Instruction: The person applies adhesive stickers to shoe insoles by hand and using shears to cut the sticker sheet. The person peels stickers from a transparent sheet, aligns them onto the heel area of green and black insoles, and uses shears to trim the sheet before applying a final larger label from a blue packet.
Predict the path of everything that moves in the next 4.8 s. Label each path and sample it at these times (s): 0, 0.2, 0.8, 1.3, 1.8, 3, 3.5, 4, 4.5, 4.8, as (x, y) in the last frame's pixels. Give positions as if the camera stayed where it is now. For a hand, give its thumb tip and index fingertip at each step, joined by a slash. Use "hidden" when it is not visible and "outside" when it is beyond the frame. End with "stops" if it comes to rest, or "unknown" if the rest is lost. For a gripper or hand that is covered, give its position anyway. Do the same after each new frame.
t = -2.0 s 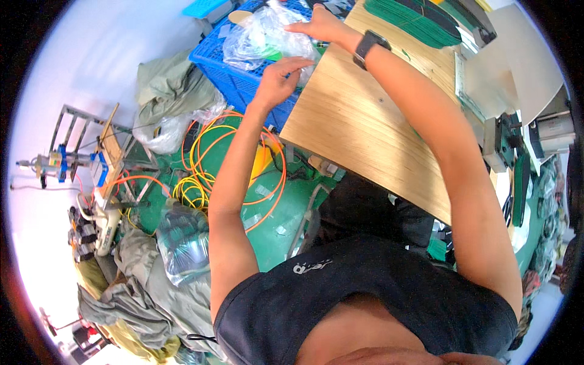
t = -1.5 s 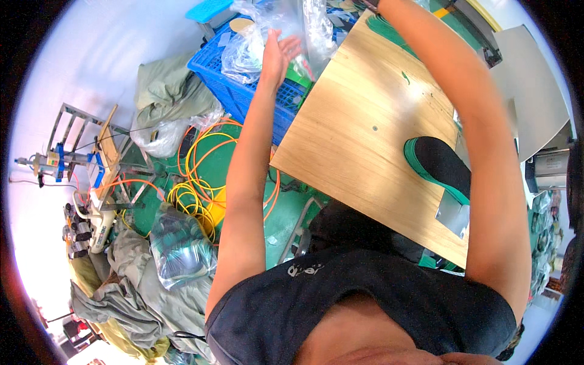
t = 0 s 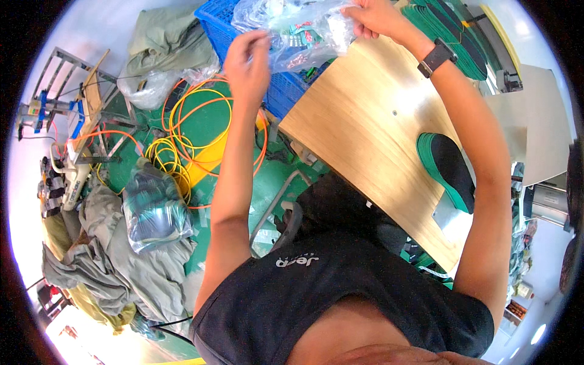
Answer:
clear plastic bag: (299, 35) (302, 36) (321, 44) (314, 26) outside (405, 47) hidden hidden hidden hidden
small teal packet with red label: hidden hidden hidden (278, 46) (274, 77) (429, 153) (444, 229) (465, 244) (466, 194) (480, 249)
left hand: (260, 39)/(264, 34) (302, 36)/(305, 35) (297, 44)/(297, 37) (270, 39)/(275, 32) (277, 71)/(280, 69) (438, 158)/(442, 136) (452, 227)/(445, 216) (480, 238)/(478, 231) (476, 189)/(476, 185) (485, 243)/(484, 237)
right hand: (346, 10)/(353, 24) (339, 13)/(348, 26) (365, 20)/(371, 30) outside outside (451, 155)/(442, 150) (461, 228)/(459, 226) (471, 253)/(474, 252) (503, 276)/(506, 277) (472, 268)/(467, 259)

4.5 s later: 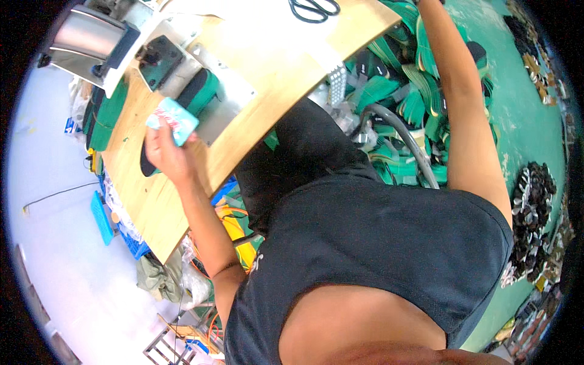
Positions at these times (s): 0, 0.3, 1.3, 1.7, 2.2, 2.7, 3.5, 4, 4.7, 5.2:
small teal packet with red label: (174, 120) (208, 93) (192, 137) (186, 124) (187, 131) (193, 138) (199, 146) (211, 147) (208, 134) (205, 127)
left hand: (158, 121)/(164, 109) (199, 86)/(210, 71) (201, 139)/(197, 141) (201, 137)/(203, 133) (202, 145)/(196, 137) (203, 154)/(199, 143) (190, 153)/(191, 147) (195, 163)/(190, 150) (185, 248)/(176, 240) (294, 230)/(292, 213)
right hand: outside (224, 113)/(233, 107) (205, 141)/(209, 132) (203, 137)/(210, 125) (199, 145)/(204, 148) (201, 153)/(209, 152) (210, 162)/(213, 159) (208, 155)/(214, 144) (206, 153)/(216, 148) (200, 146)/(222, 150)

